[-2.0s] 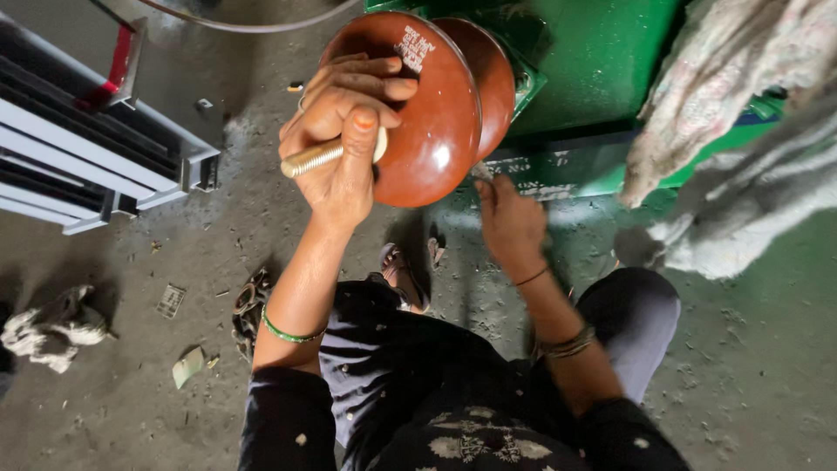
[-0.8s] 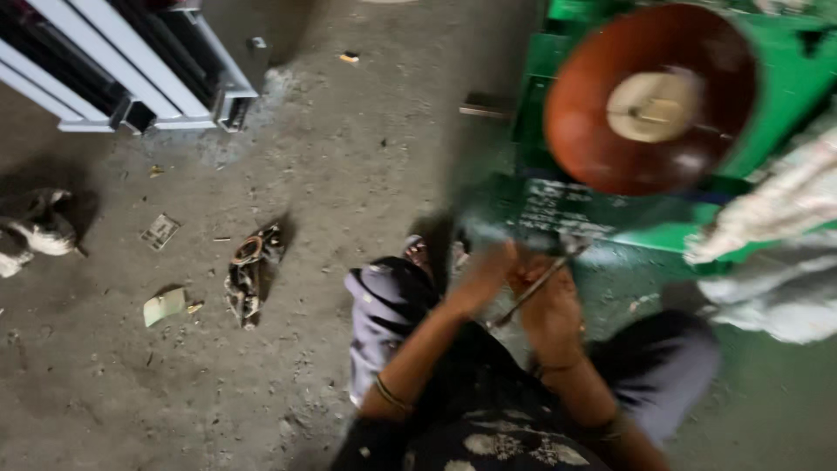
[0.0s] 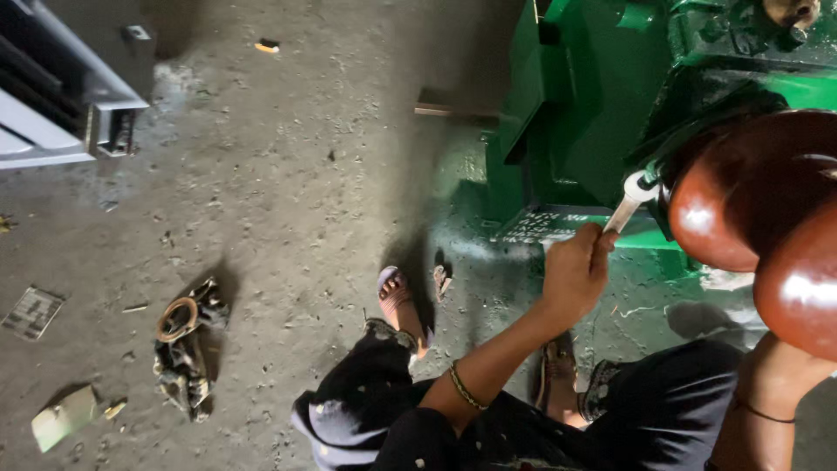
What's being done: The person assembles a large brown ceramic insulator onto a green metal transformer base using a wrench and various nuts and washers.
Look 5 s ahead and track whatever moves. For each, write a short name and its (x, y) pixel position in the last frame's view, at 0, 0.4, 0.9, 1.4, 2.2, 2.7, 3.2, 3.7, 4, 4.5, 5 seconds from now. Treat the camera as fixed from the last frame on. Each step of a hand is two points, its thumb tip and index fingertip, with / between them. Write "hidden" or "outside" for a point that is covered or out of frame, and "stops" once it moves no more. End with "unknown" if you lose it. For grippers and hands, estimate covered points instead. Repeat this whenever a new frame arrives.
large silver open-ended wrench: (623, 213) (627, 209) (604, 187) (607, 205) (612, 198) (600, 191) (644, 209) (612, 199) (584, 179) (629, 203) (683, 212)
left hand: (609, 235)/(606, 243) (620, 231)/(619, 225) (567, 213)/(584, 203) (594, 220)/(581, 228) (597, 221)/(595, 217) (599, 201)/(584, 212) (654, 225)/(652, 244) (611, 217)/(608, 212) (576, 190)/(565, 200) (638, 220)/(632, 221) (689, 243)/(675, 230)
right hand: (794, 271)/(805, 244) (720, 279)/(726, 278) (744, 285)/(769, 279) (738, 315)/(746, 308) (745, 329)/(755, 320) (785, 374)/(781, 371) (718, 349)/(720, 355) (731, 350)/(730, 354) (746, 362)/(743, 362) (733, 366)/(734, 365) (683, 337)/(687, 338)

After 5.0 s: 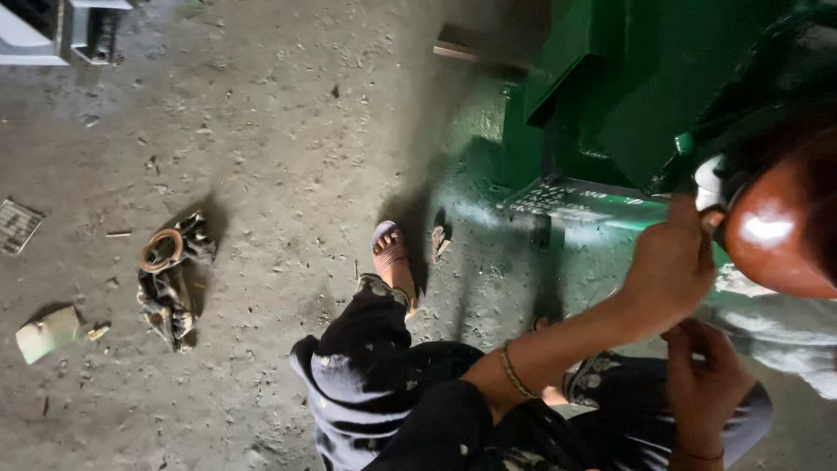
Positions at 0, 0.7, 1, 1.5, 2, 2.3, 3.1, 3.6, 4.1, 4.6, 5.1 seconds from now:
large silver open-ended wrench: (708, 199) (716, 200) (708, 256) (638, 329) (719, 313) (756, 241) (618, 277) (550, 259) (695, 273) (654, 265) (657, 260)
left hand: (707, 234)/(694, 219) (718, 236)/(711, 219) (695, 282)/(693, 291) (657, 344)/(648, 319) (788, 340)/(822, 344) outside unknown
right hand: (679, 330)/(682, 330) (658, 352)/(663, 350) (710, 352)/(706, 325) (677, 359)/(637, 372) (743, 353)/(730, 360) (810, 293)/(794, 301) (624, 326)/(612, 336) (541, 287)/(527, 289) (723, 303)/(704, 320) (662, 283)/(660, 308) (658, 272)/(658, 300)

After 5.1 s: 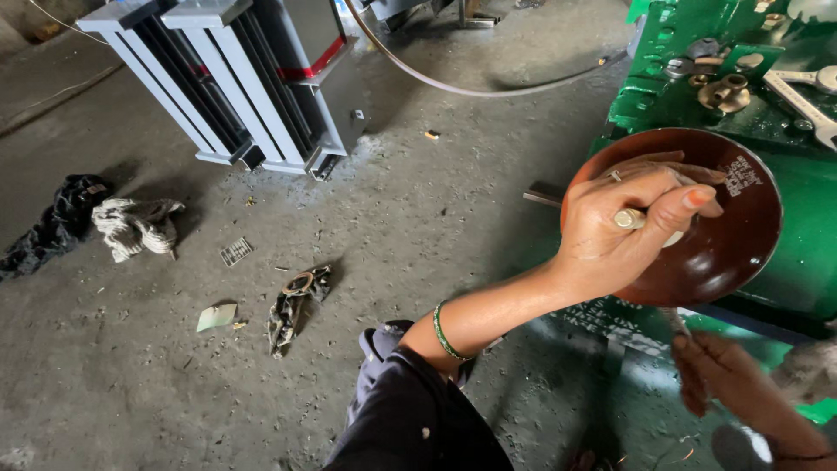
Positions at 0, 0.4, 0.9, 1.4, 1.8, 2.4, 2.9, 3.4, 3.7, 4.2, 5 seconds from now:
large silver open-ended wrench: (677, 324) (689, 325) (631, 329) (623, 314) (686, 294) (673, 320) (644, 309) (829, 297) (790, 240) (781, 243) (749, 262)
left hand: (702, 199)/(702, 212) (676, 200)/(674, 225) (648, 180)/(647, 220) (648, 157)/(655, 191) (653, 161)/(659, 190) (652, 188)/(638, 223) (636, 163)/(645, 171) (641, 169)/(655, 190) (641, 171)/(636, 208) (669, 181)/(645, 218) (636, 162)/(645, 193)
right hand: (678, 335)/(686, 370) (687, 334)/(702, 371) (620, 338)/(613, 360) (616, 336)/(613, 346) (703, 314)/(718, 352) (678, 339)/(686, 361) (649, 326)/(646, 351) outside (826, 247)/outside (801, 245)/(826, 262) (741, 271)/(766, 301)

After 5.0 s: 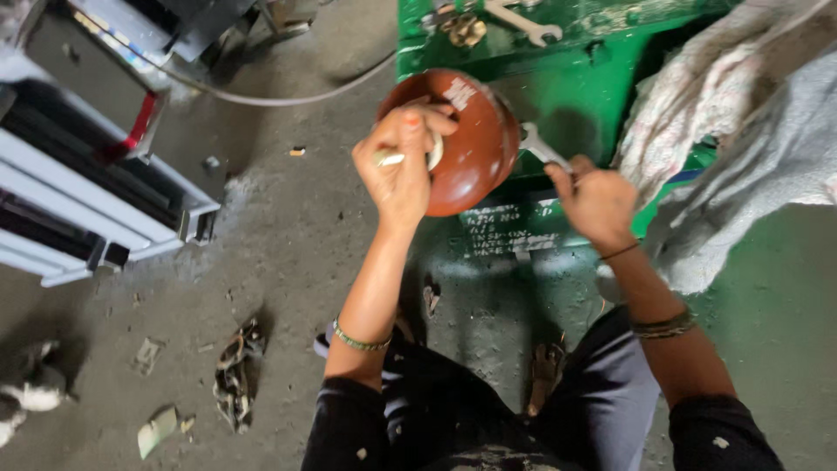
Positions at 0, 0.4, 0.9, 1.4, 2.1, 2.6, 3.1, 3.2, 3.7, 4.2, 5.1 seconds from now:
large silver open-ended wrench: (548, 154) (622, 23) outside outside stops
dark grey rubber washer: (445, 12) (445, 12) (445, 12) (445, 12) (445, 12) (445, 12) (445, 12) (445, 12) (446, 27) (448, 60) (412, 168)
left hand: (414, 109)/(440, 130) (431, 108)/(439, 130) (448, 141)/(435, 157) (434, 180)/(387, 91) (436, 171)/(433, 159) (423, 172)/(424, 173) (423, 180)/(425, 179) (423, 176)/(423, 178) (425, 163)/(427, 168) (440, 148)/(440, 148) (437, 158)/(439, 139)
right hand: (546, 164)/(570, 178) (631, 46)/(649, 52) (610, 1)/outside (438, 198)/(430, 157) (421, 171)/(408, 145) (453, 0)/(448, 5) outside outside (437, 21)/(436, 6) (462, 82)/(433, 20) (421, 191)/(402, 151)

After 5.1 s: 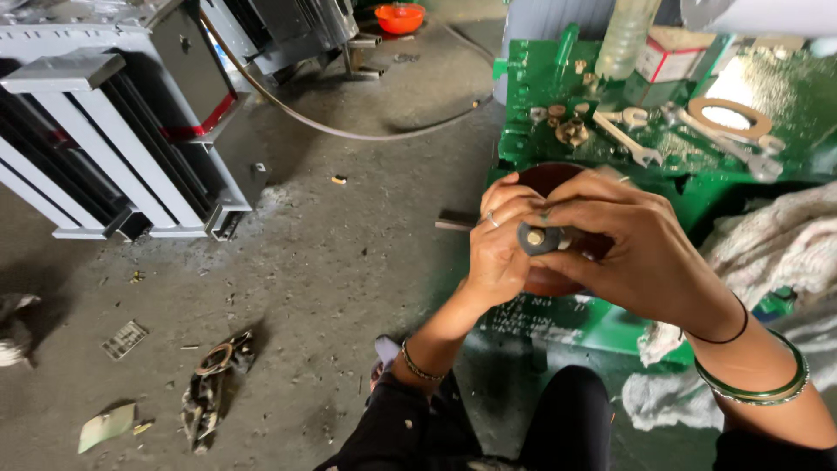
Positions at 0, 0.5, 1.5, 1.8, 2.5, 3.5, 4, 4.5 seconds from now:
left hand: (542, 233)/(551, 218) (543, 243)/(540, 205) (558, 243)/(562, 216) (560, 244)/(572, 210) (556, 215)/(538, 187) (569, 238)/(587, 192) (588, 245)/(603, 223) (566, 232)/(570, 211)
right hand: (541, 260)/(535, 222) (530, 233)/(528, 220) (546, 225)/(549, 210) (532, 228)/(539, 219) (510, 189)/(518, 199) (517, 220)/(525, 239) (567, 207)/(551, 245) (567, 171)/(547, 225)

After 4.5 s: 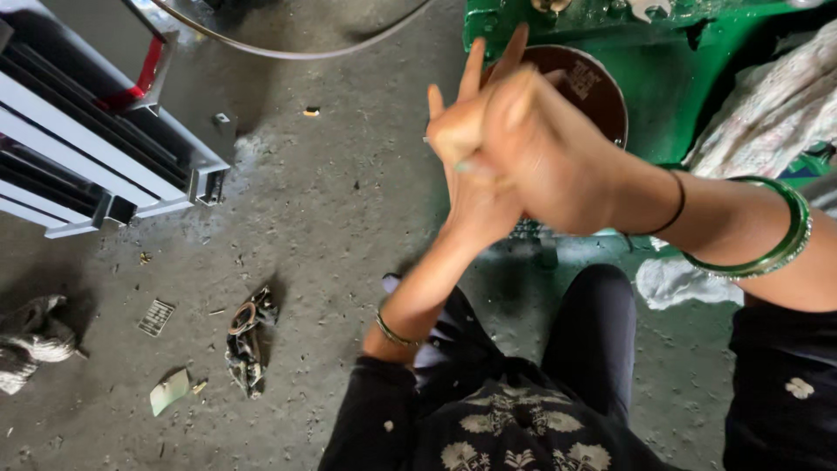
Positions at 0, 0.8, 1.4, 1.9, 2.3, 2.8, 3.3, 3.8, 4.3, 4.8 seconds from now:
brass cap washer: outside outside outside outside outside (552, 4) (589, 152) (551, 132) hidden hidden
left hand: (559, 147)/(561, 118) (544, 120)/(570, 107) (561, 169)/(531, 143) (506, 121)/(460, 149) (588, 145)/(559, 99) (562, 131)/(557, 123) (542, 139)/(547, 115) (523, 145)/(528, 105) (549, 136)/(550, 134) (535, 124)/(528, 116)
right hand: (536, 91)/(526, 158) (710, 90)/(545, 135) (524, 176)/(509, 127) (475, 129)/(476, 86) outside outside (604, 174)/(584, 131) (541, 168)/(540, 122) outside outside

